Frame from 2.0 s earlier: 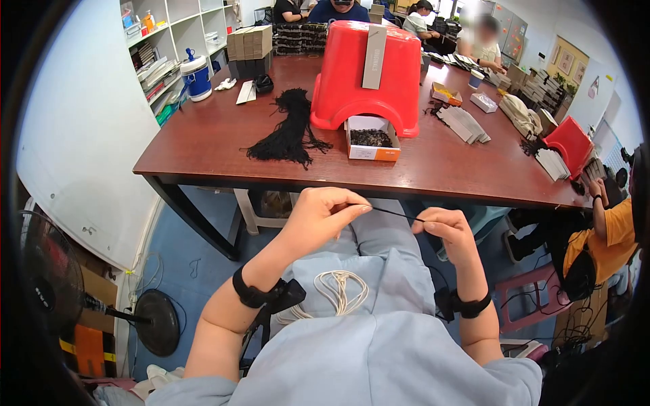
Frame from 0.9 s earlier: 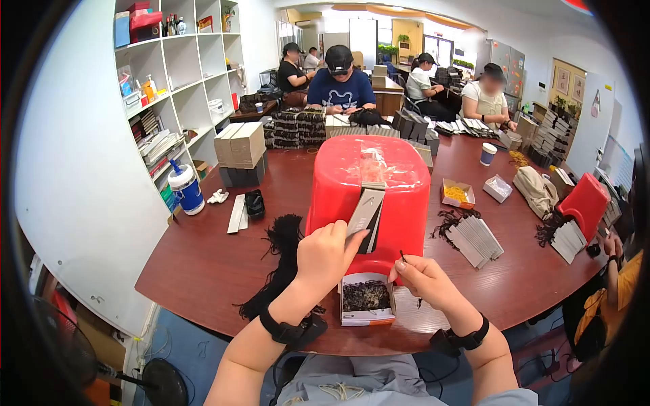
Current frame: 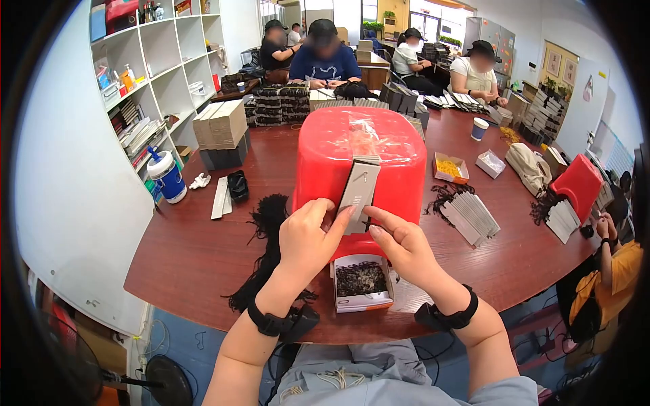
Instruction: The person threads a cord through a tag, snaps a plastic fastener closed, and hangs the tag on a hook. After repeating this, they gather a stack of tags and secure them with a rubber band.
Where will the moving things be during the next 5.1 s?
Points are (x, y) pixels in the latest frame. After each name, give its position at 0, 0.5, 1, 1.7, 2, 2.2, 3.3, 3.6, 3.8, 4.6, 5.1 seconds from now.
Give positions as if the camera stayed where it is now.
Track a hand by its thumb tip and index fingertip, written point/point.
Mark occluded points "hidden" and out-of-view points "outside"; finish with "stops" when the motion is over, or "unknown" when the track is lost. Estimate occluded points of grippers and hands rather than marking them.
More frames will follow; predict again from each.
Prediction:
gray paper hang tag: (356, 196) (359, 199) (362, 203) (355, 209) (362, 218) (357, 231) (353, 296) (364, 308) (363, 312) (384, 313) (421, 308)
black cord: (367, 222) (384, 196) (370, 186) (375, 195) (384, 205) (381, 220) (403, 236) (407, 265) (385, 271) (390, 257) (382, 270)
left hand: (348, 212)/(332, 215) (357, 209)/(337, 224) (359, 208)/(351, 204) (345, 198)/(350, 184) (350, 210)/(359, 195) (345, 227)/(352, 215) (354, 277)/(359, 267) (363, 287)/(368, 277) (360, 286)/(367, 277) (375, 288)/(379, 280) (383, 273)/(381, 262)
right hand: (372, 232)/(364, 213) (389, 198)/(396, 208) (375, 201)/(383, 209) (385, 197)/(371, 188) (386, 193)/(369, 185) (383, 192)/(369, 189) (436, 197)/(436, 187) (457, 239)/(464, 229) (396, 281)/(388, 255) (402, 240)/(395, 212) (442, 322)/(447, 321)

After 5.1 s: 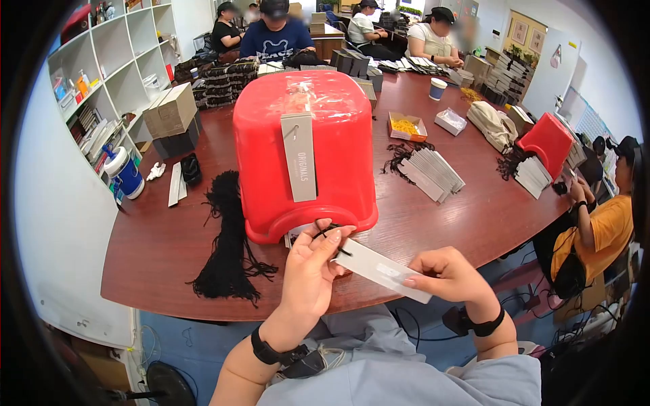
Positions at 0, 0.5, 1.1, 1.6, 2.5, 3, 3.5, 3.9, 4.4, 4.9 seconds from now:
gray paper hang tag: (383, 270) (419, 148) (423, 176) hidden hidden hidden hidden hidden hidden hidden
black cord: (331, 231) (391, 126) hidden hidden hidden hidden hidden hidden hidden hidden
left hand: (331, 234)/(330, 223) (303, 239)/(306, 230) (293, 245)/(296, 239) (286, 245)/(289, 240) (257, 257)/(261, 251) (234, 249)/(237, 247) (290, 250)/(295, 248) (312, 235)/(319, 225) (309, 240)/(306, 223) (316, 246)/(303, 227)
right hand: (406, 284)/(412, 282) (432, 150)/(430, 157) (432, 194)/(439, 188) (404, 172)/(395, 167) (425, 186)/(406, 172) (394, 227)/(377, 199) (334, 253)/(324, 242) (328, 247)/(328, 242) (330, 227)/(327, 219) (329, 233)/(336, 226)

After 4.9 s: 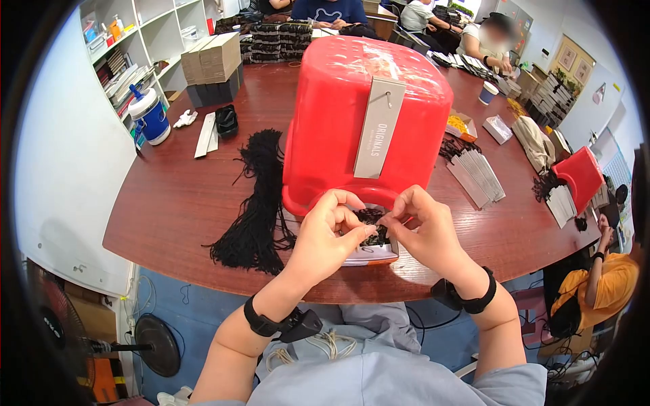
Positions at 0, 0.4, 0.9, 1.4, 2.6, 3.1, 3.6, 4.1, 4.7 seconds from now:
black cord: (374, 225) (375, 226) (375, 234) (354, 284) (371, 283) (416, 281) (410, 281) (398, 280) (411, 302)
small black safety pin: (380, 222) (381, 221) (378, 230) hidden (374, 321) hidden hidden hidden hidden
left hand: (372, 231)/(361, 207) (372, 227)/(358, 204) (370, 231)/(371, 227) (409, 345)/(412, 342) (354, 236)/(360, 234) (403, 291)/(407, 281) (401, 286)/(405, 266) (399, 288)/(405, 269) (406, 287)/(415, 283)
right hand: (387, 219)/(398, 213) (387, 220)/(398, 214) (386, 231)/(392, 229) (377, 249)/(338, 251) (379, 323)/(381, 324) (415, 294)/(415, 262) (420, 281)/(416, 273) (419, 271)/(425, 263) (422, 271)/(407, 270)

